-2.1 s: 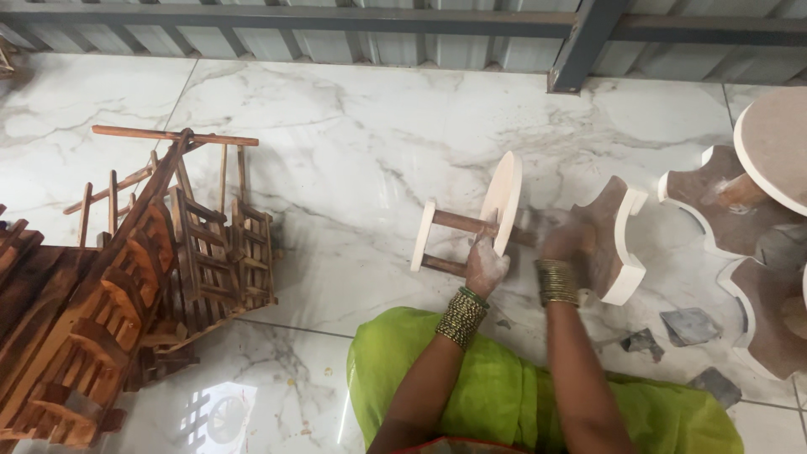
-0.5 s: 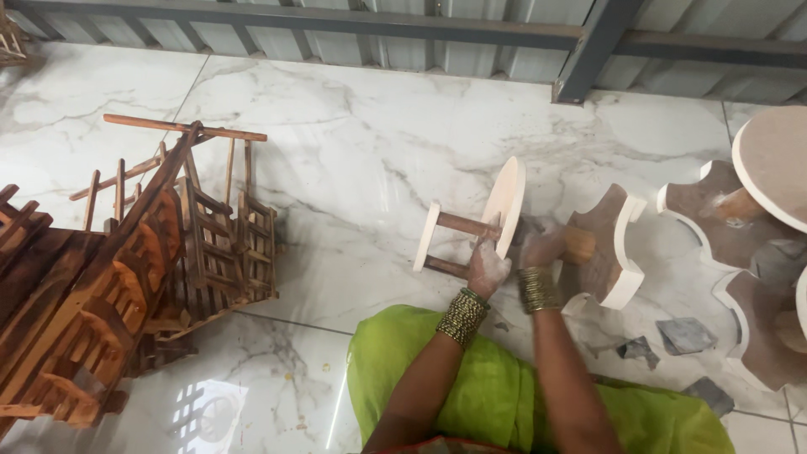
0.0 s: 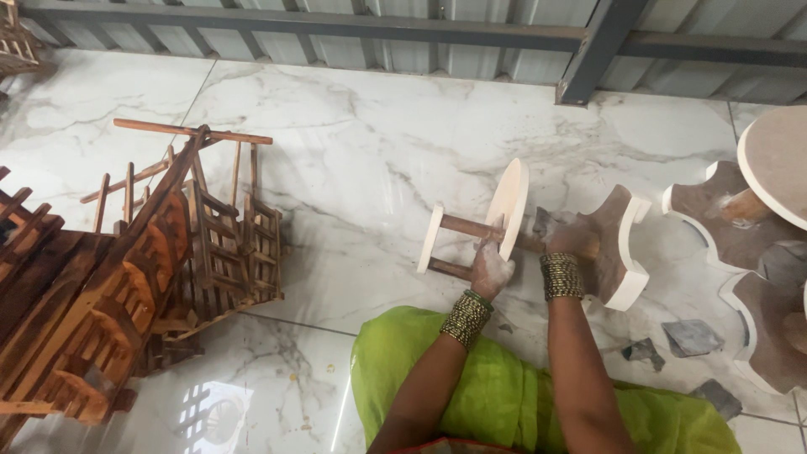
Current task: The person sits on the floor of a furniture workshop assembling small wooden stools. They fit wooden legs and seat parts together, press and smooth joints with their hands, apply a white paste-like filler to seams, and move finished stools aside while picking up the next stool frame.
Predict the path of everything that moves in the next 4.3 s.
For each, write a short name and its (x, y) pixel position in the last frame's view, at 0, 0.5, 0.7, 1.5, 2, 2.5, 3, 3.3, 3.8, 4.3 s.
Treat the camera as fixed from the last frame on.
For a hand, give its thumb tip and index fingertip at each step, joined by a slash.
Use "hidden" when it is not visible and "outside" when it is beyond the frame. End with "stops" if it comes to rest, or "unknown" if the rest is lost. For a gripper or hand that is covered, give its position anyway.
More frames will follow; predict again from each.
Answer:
left hand: (508, 257)/(501, 212) (507, 252)/(502, 209) (511, 264)/(498, 228) (522, 265)/(494, 216) (518, 251)/(515, 213) (517, 256)/(504, 207) (518, 250)/(507, 202) (516, 248)/(506, 200) (511, 251)/(510, 221) (507, 257)/(504, 215)

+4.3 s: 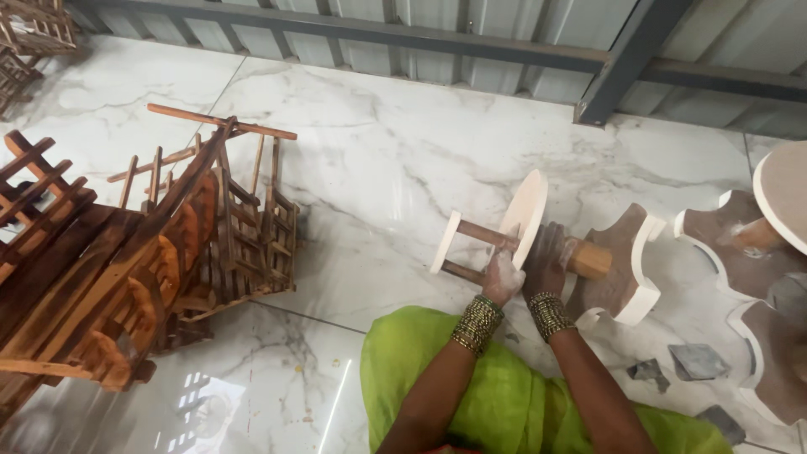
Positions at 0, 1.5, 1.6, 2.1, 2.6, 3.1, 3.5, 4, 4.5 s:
small wooden swivel stool with round seat and curved backrest: (535, 241) (531, 242) (531, 242) (531, 241) (528, 242) (514, 242) stops
small folded piece of gray sandpaper: (549, 236) (542, 231) (542, 230) (547, 234) (539, 233) (531, 237) (533, 228) stops
left hand: (518, 268)/(517, 226) (516, 268)/(523, 230) (513, 268)/(516, 227) (512, 264)/(515, 227) (513, 261)/(516, 225) (502, 266)/(496, 249) (503, 267)/(504, 237) (504, 270)/(511, 246) (507, 264)/(504, 242)
right hand: (526, 260)/(542, 224) (524, 244)/(538, 209) (520, 250)/(535, 214) (531, 248)/(548, 212) (527, 233)/(540, 199) (527, 227)/(545, 207) (506, 248)/(535, 205) (511, 246)/(527, 202) (506, 250)/(518, 211)

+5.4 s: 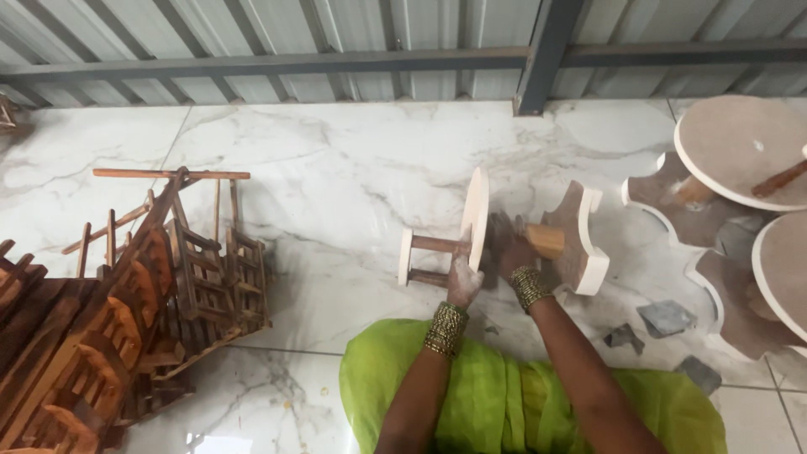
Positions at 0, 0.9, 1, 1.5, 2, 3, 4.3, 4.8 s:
small folded piece of gray sandpaper: (501, 227) (581, 219) (600, 209) (587, 233) (624, 266) (596, 307) (578, 306) (577, 304)
left hand: (475, 267)/(469, 228) (481, 260)/(473, 252) (481, 259)/(473, 251) (480, 260)/(469, 252) (478, 252)/(471, 241) (474, 256)/(465, 247) stops
right hand: (484, 246)/(489, 208) (568, 219)/(565, 216) (594, 206)/(588, 199) (580, 228)/(570, 229) (622, 260)/(620, 252) (590, 281)/(589, 275) (577, 282)/(572, 277) (575, 283)/(572, 273)

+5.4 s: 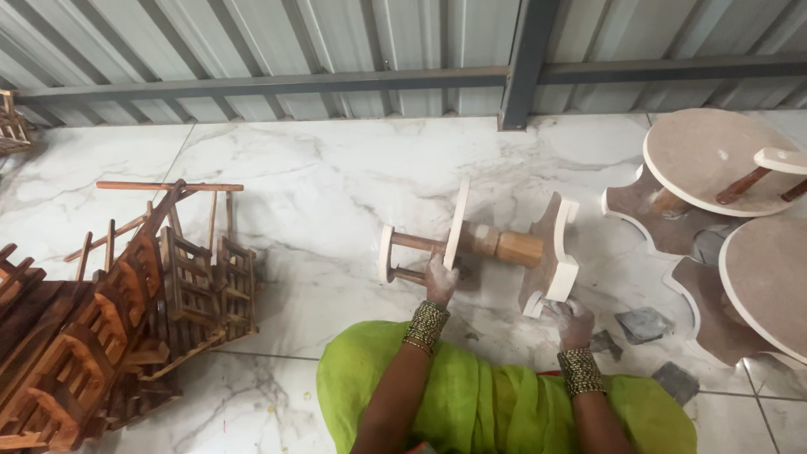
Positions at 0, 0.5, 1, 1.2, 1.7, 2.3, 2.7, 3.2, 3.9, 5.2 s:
small folded piece of gray sandpaper: (557, 309) (558, 307) (558, 307) (559, 307) (560, 306) (617, 271) (482, 231) (491, 228) (487, 230) (495, 234)
left hand: (456, 264)/(451, 257) (457, 263)/(453, 253) (457, 261)/(451, 252) (458, 261)/(450, 249) (457, 263)/(451, 256) (462, 263)/(453, 255) (463, 264)/(458, 238) (467, 265)/(467, 236) (463, 273)/(460, 234) (465, 278)/(465, 240)
right hand: (552, 288)/(550, 285) (551, 285)/(550, 280) (551, 287)/(550, 280) (552, 288)/(551, 280) (553, 286)/(550, 280) (610, 256)/(610, 245) (459, 239)/(476, 204) (466, 241)/(475, 218) (466, 255)/(476, 218) (478, 247)/(479, 220)

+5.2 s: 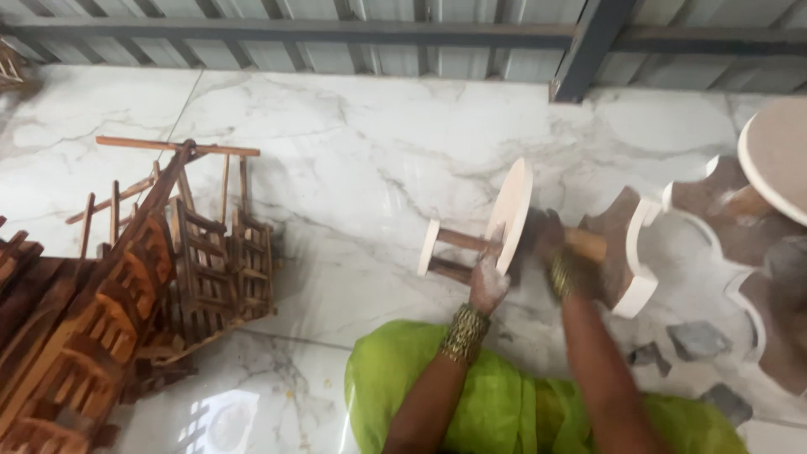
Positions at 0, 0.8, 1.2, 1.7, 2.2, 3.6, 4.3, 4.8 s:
small wooden swivel stool with round seat and curved backrest: (520, 238) (523, 235) (527, 233) (529, 231) (544, 211) (575, 219) (566, 213) (566, 214)
small folded piece of gray sandpaper: (537, 223) hidden hidden hidden hidden hidden hidden (645, 261)
left hand: (501, 272)/(506, 231) (502, 270)/(500, 222) (509, 257)/(508, 219) (529, 260)/(508, 232) (533, 251)/(537, 209) (512, 178)/(476, 146) (516, 174)/(487, 133) (515, 174)/(488, 132)
right hand: (516, 237)/(520, 206) (547, 183)/(576, 153) (513, 184)/(539, 165) (521, 215)/(553, 192) (560, 159)/(580, 151) (616, 213)/(637, 189) (615, 217)/(634, 188) (635, 246)/(646, 236)

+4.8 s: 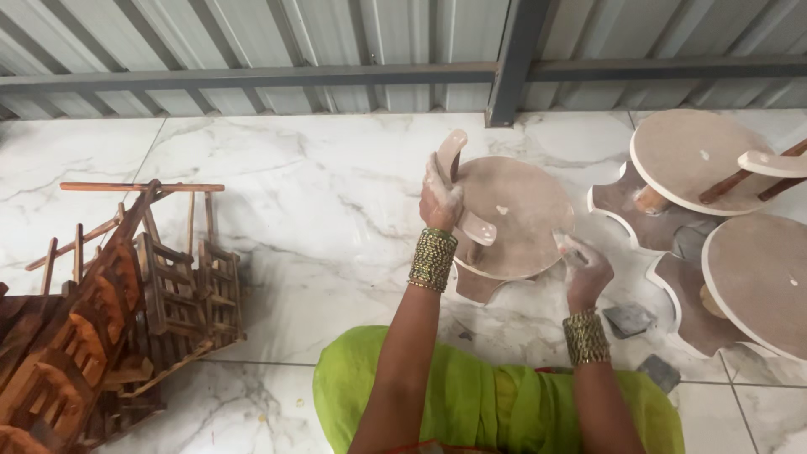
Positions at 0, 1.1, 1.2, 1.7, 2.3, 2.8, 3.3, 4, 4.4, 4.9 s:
small folded piece of gray sandpaper: (574, 253) (530, 174) (498, 151) (469, 162) (546, 237) (582, 252) (562, 287) (559, 273) (557, 283) (579, 306)
left hand: (457, 188)/(430, 154) (453, 169)/(434, 154) (449, 170)/(435, 156) (444, 174)/(438, 158) (452, 218)/(451, 199) (478, 280)/(479, 249) (496, 260)/(498, 255) (492, 273)/(492, 260) (503, 262)/(496, 240) (501, 246)/(507, 213)
right hand: (563, 241)/(572, 232) (515, 178)/(516, 157) (486, 157)/(485, 133) (471, 147)/(459, 146) (538, 236)/(536, 224) (573, 229)/(585, 222) (560, 276)/(556, 262) (553, 266)/(554, 252) (556, 265)/(563, 246) (567, 284)/(578, 271)

